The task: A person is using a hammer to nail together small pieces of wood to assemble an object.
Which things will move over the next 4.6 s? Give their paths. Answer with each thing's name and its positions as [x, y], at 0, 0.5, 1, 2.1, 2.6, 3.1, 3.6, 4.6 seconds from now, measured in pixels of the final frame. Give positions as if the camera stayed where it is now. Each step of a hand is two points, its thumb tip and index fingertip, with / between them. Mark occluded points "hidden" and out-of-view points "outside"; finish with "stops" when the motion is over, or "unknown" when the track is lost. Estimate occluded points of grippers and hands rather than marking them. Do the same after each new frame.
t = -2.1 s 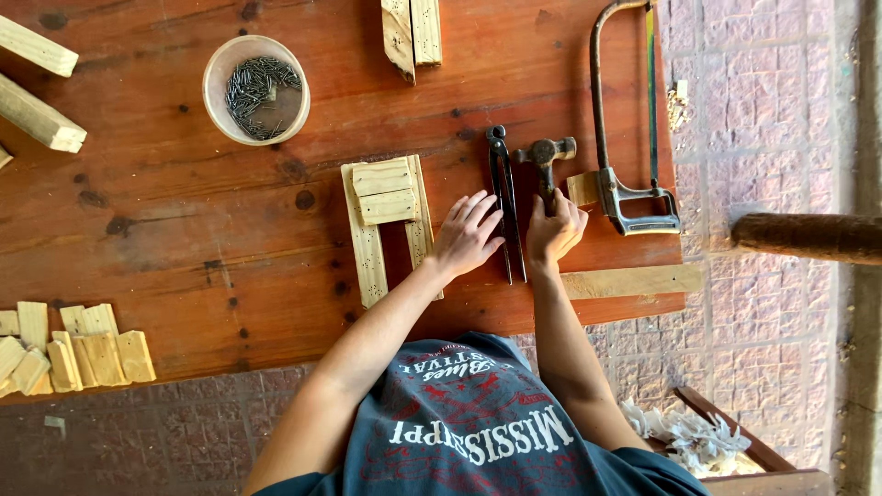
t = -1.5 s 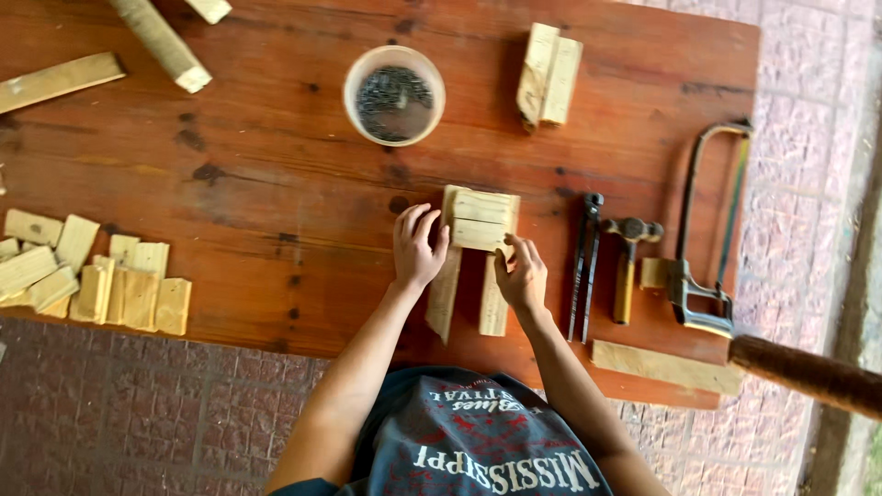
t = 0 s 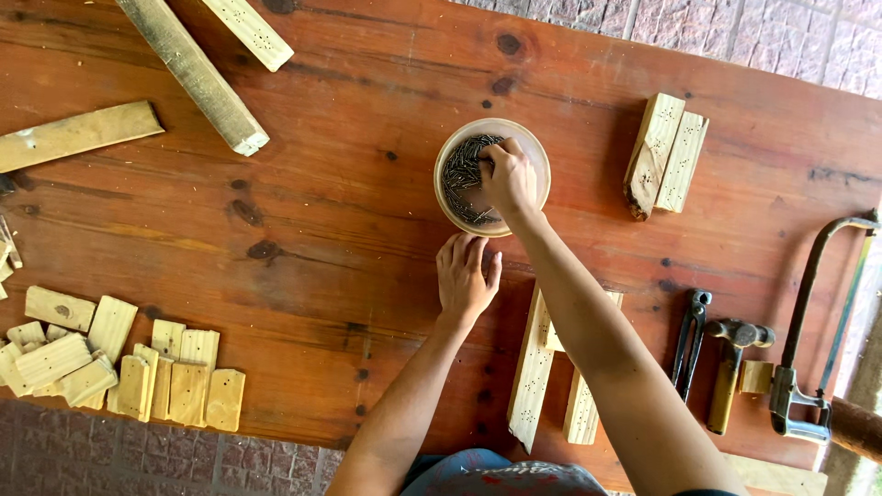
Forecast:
small metal nail: hidden hidden [539, 211] [581, 344] [559, 342] [558, 338] [555, 341] [561, 345]
left hand: [495, 256]/[486, 239] [496, 254]/[488, 242] [497, 258]/[492, 248] [574, 363]/[563, 335] [562, 356]/[560, 333] [558, 357]/[558, 330] [557, 357]/[559, 330] [562, 348]/[561, 343]
right hand: [482, 163]/[481, 155] [491, 168]/[487, 154] [542, 230]/[541, 211] [585, 348]/[586, 338] [564, 342]/[565, 338] [564, 337]/[562, 334] [562, 344]/[560, 341] [567, 359]/[564, 343]

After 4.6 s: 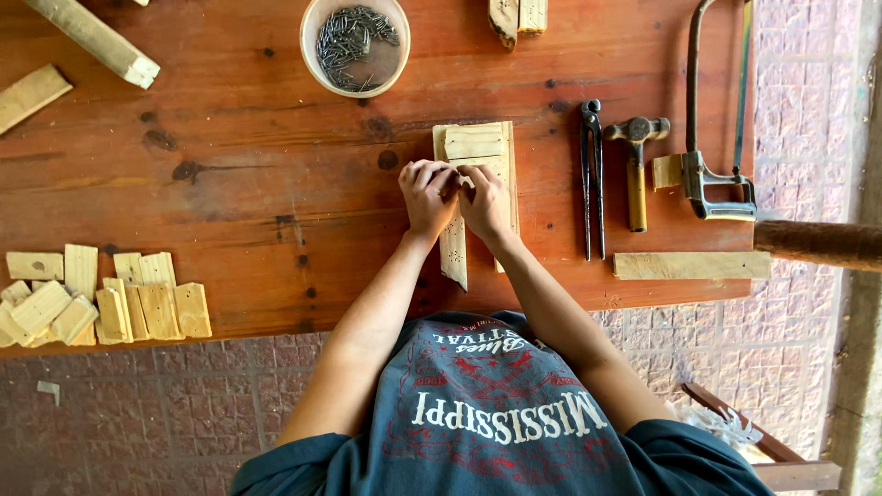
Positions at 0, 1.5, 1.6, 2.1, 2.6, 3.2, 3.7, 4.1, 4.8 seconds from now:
ball-peen hammer with wooden handle: [637, 160] [648, 151] [619, 159] [486, 179] stops
right hand: [466, 186]/[457, 170] [645, 171]/[630, 187] [597, 182]/[596, 195] [482, 206]/[502, 213] [478, 211]/[500, 218] [477, 211]/[498, 217] [477, 214]/[496, 217] [479, 215]/[499, 219] [478, 209]/[496, 212]

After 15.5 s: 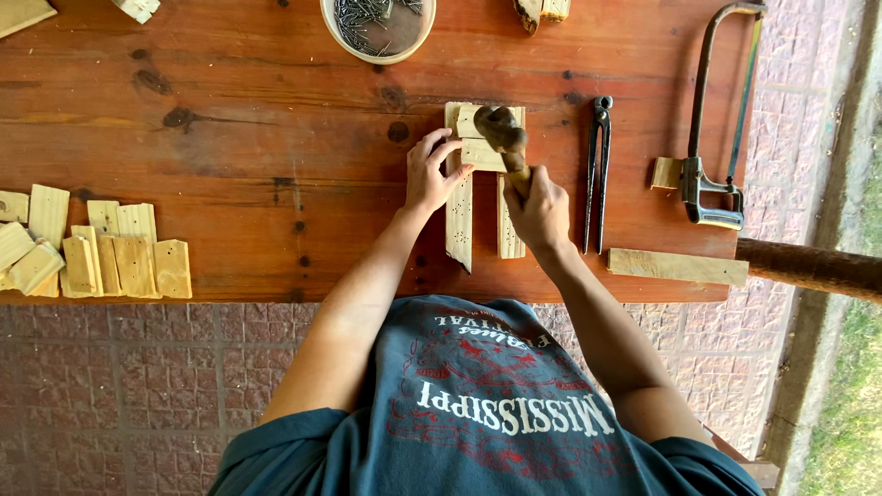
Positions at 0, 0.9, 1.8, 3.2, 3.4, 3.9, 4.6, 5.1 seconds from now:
ball-peen hammer with wooden handle: [511, 154] [496, 167] [504, 162] [496, 165] [490, 168] [497, 170] [494, 171] [500, 165]
left hand: [476, 167]/[462, 144] [468, 152]/[468, 149] stops
right hand: [507, 181]/[524, 178] [492, 192]/[508, 202] [501, 188]/[520, 198] [494, 189]/[511, 200] [489, 192]/[509, 202] [494, 194]/[512, 203] stops

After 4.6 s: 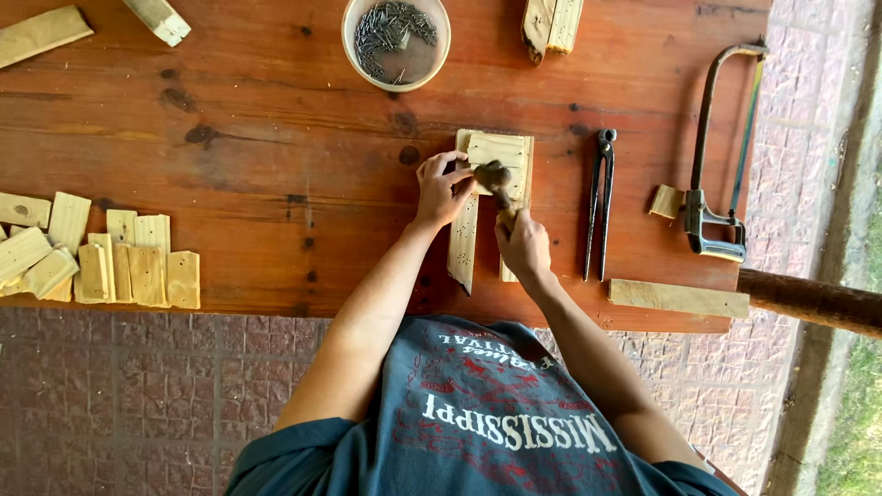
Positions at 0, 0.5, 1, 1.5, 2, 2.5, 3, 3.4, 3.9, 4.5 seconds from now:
ball-peen hammer with wooden handle: [500, 196] [506, 190] [498, 195] [505, 196] [525, 175] [523, 169] [523, 166] [506, 185] [528, 210] [593, 203]
left hand: [475, 177]/[473, 175] [474, 178]/[475, 176] [475, 177]/[474, 175] [476, 181]/[476, 178] [476, 191]/[474, 164] [477, 192]/[469, 159] [477, 193]/[463, 154] [477, 189]/[462, 148] [480, 175]/[477, 175] [539, 200]/[539, 197]
right hand: [498, 218]/[515, 229] [502, 213]/[518, 224] [499, 219]/[517, 228] [503, 218]/[516, 226] [516, 204]/[529, 213] [516, 196]/[531, 202] [518, 193]/[533, 200] [507, 216]/[527, 218] [524, 237]/[540, 244] [585, 230]/[593, 229]

